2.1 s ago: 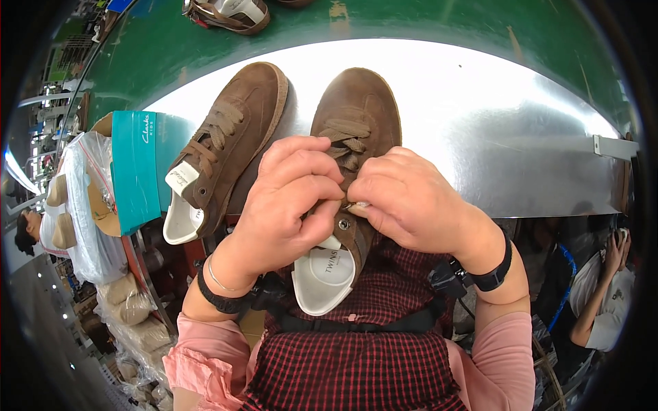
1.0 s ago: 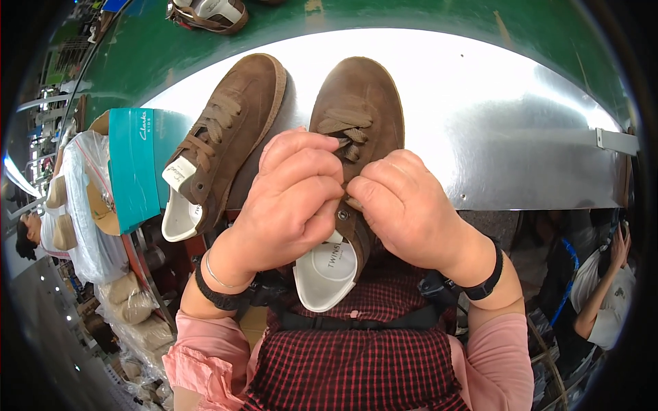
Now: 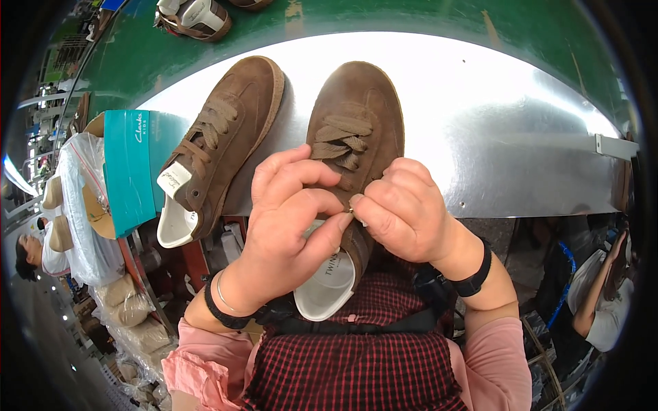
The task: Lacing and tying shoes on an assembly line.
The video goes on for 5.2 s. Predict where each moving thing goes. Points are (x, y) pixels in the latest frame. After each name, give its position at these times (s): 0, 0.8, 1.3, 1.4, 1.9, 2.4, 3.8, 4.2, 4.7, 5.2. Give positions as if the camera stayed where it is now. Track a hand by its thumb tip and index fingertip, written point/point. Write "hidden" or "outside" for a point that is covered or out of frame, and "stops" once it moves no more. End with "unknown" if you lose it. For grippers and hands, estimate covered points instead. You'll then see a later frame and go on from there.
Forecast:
small white charm with metal clasp: (353, 212) (364, 199) (371, 198) (372, 198) (364, 217) (367, 208) hidden hidden hidden (336, 213)
left hand: (336, 219)/(334, 209) (330, 209)/(335, 199) (330, 208)/(338, 204) (330, 208)/(337, 203) (324, 211)/(331, 199) (322, 205)/(331, 195) (308, 205)/(317, 203) (307, 197)/(318, 193) (311, 202)/(319, 196) (305, 207)/(314, 198)
right hand: (365, 217)/(360, 202) (363, 207)/(364, 201) (374, 205)/(369, 204) (374, 206)/(370, 203) (371, 217)/(366, 208) (373, 213)/(365, 200) (357, 211)/(361, 212) (355, 209)/(357, 209) (351, 218)/(351, 212) (350, 217)/(353, 210)

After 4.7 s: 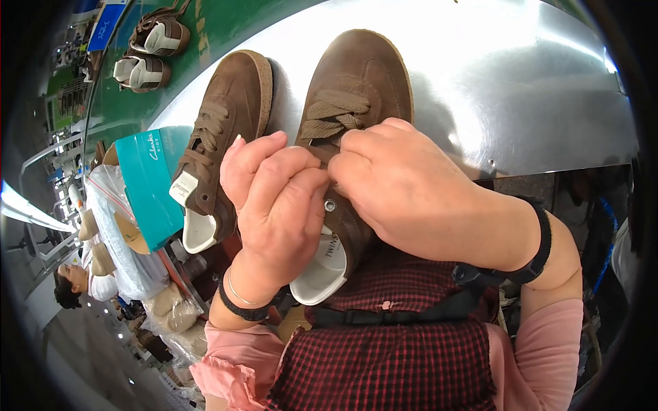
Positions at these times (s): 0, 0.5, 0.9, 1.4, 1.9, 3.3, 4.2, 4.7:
brown suede sneaker: (337, 159) (337, 161) (348, 161) (351, 160) (347, 162) (358, 184) (309, 116) (309, 116)
small white charm with metal clasp: hidden (341, 191) (353, 188) (348, 182) (349, 196) (399, 146) (389, 260) (330, 298)
left hand: (316, 183)/(320, 176) (311, 189)/(316, 179) (320, 184)/(323, 175) (325, 181)/(332, 174) (320, 200)/(327, 195) (340, 215)/(342, 206) (360, 287)/(354, 274) (310, 315)/(298, 312)
right hand: (359, 193)/(358, 187) (357, 192)/(358, 185) (363, 189)/(361, 183) (360, 185)/(361, 184) (367, 205)/(360, 186) (399, 155)/(394, 143) (391, 248)/(381, 238) (330, 290)/(323, 277)

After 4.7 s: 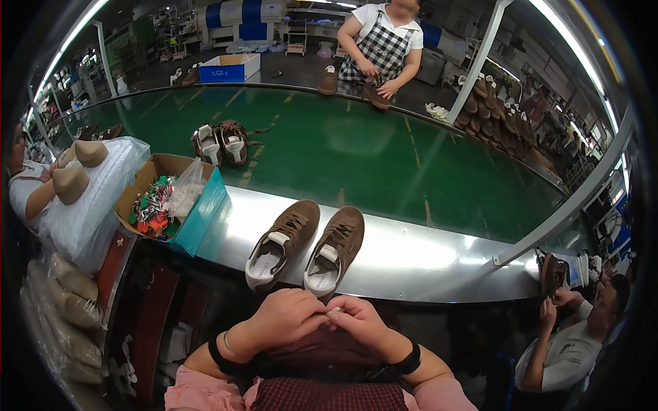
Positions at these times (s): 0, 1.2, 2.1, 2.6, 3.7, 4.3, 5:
small white charm with metal clasp: (335, 311) (338, 326) (344, 320) (350, 257) (350, 247) (348, 249) (350, 254)
left hand: (322, 318)/(321, 310) (330, 327)/(332, 318) (326, 321)/(339, 312) (335, 246)/(341, 237) (338, 241)/(345, 238) (337, 250)/(346, 246) (341, 252)/(347, 247)
right hand: (331, 313)/(324, 311) (339, 323)/(330, 325) (343, 317)/(337, 321) (351, 261)/(351, 254) (354, 247)/(351, 251) (349, 253)/(351, 251) (353, 258)/(356, 257)

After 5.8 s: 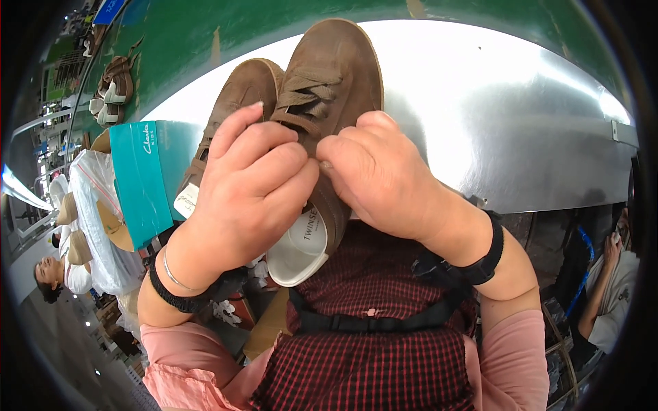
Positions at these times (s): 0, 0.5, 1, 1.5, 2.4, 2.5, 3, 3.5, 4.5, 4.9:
brown suede sneaker: (319, 147) (318, 146) (315, 143) (322, 139) (331, 134) (329, 133) (328, 130) (340, 140) (351, 130) (349, 129)
small white charm with metal clasp: (324, 165) (331, 168) (321, 168) (327, 166) (351, 161) (348, 160) (354, 143) (366, 146) (369, 161) (368, 157)
left hand: (292, 185)/(304, 171) (294, 193)/(309, 174) (303, 184)/(307, 157) (308, 179)/(313, 159) (315, 172)/(320, 148) (313, 170)/(319, 149) (328, 174)/(326, 150) (339, 163)/(340, 149) (329, 166)/(338, 151) (331, 166)/(341, 147)
right hand: (335, 168)/(334, 162) (345, 169)/(329, 156) (340, 172)/(324, 157) (341, 170)/(330, 156) (350, 166)/(346, 148) (348, 165)/(344, 148) (347, 148)/(350, 150) (364, 159)/(361, 146) (365, 167)/(364, 147) (366, 164)/(365, 146)

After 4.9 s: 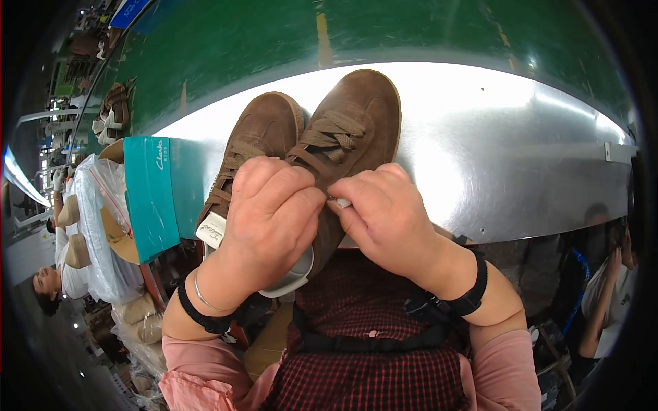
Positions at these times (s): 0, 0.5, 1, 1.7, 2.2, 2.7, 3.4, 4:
brown suede sneaker: (325, 178) (325, 176) (322, 175) (312, 173) (315, 173) (315, 173) (320, 174) (328, 175)
left hand: (309, 210)/(316, 195) (308, 209)/(318, 195) (305, 212)/(313, 199) (298, 214)/(300, 200) (300, 212)/(301, 197) (300, 214)/(303, 199) (304, 206)/(313, 190) (313, 194)/(320, 181)
right hand: (341, 208)/(338, 193) (346, 206)/(342, 193) (343, 213)/(334, 191) (333, 218)/(325, 196) (331, 221)/(325, 195) (337, 213)/(331, 198) (346, 201)/(341, 194) (347, 195)/(345, 189)

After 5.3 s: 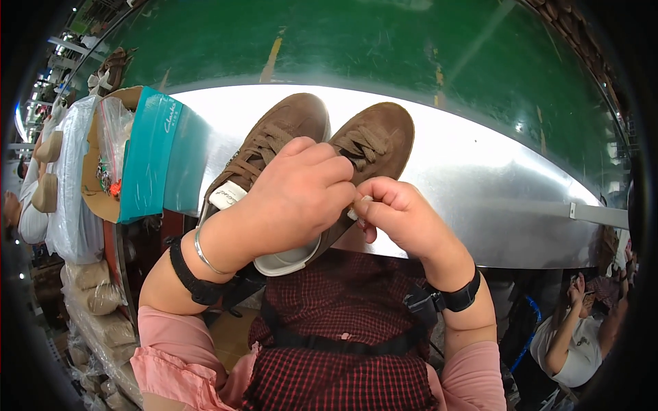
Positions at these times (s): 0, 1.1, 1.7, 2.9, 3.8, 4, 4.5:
brown suede sneaker: (347, 183) (346, 190) (346, 194) (348, 189) (346, 210) (336, 211) (337, 211)
left hand: (333, 204)/(336, 198) (344, 196)/(343, 193) (354, 198)/(350, 197) (338, 223)/(342, 214) (346, 200)/(356, 189) (340, 195)/(346, 188) (341, 192)/(344, 184)
right hand: (357, 204)/(351, 211) (367, 209)/(361, 201) (376, 196)/(367, 199) (363, 212)/(361, 202) (370, 214)/(363, 202) (367, 212)/(359, 200) (372, 202)/(361, 194)

